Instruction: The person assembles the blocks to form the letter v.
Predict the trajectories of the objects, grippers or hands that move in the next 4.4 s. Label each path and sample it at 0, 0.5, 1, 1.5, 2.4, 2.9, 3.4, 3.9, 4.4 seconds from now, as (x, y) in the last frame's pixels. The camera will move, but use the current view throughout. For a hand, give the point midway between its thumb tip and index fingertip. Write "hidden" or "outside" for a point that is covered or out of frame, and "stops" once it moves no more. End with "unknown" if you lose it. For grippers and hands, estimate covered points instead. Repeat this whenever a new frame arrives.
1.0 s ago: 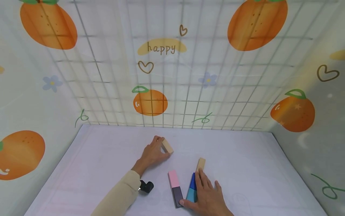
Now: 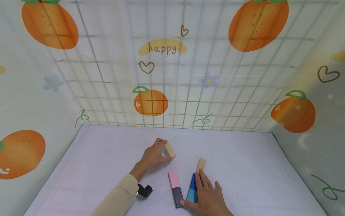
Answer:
plain wooden block: (170, 150) (171, 153) (171, 158) (171, 161) stops
left hand: (181, 147) (182, 151) (182, 155) (182, 159) stops

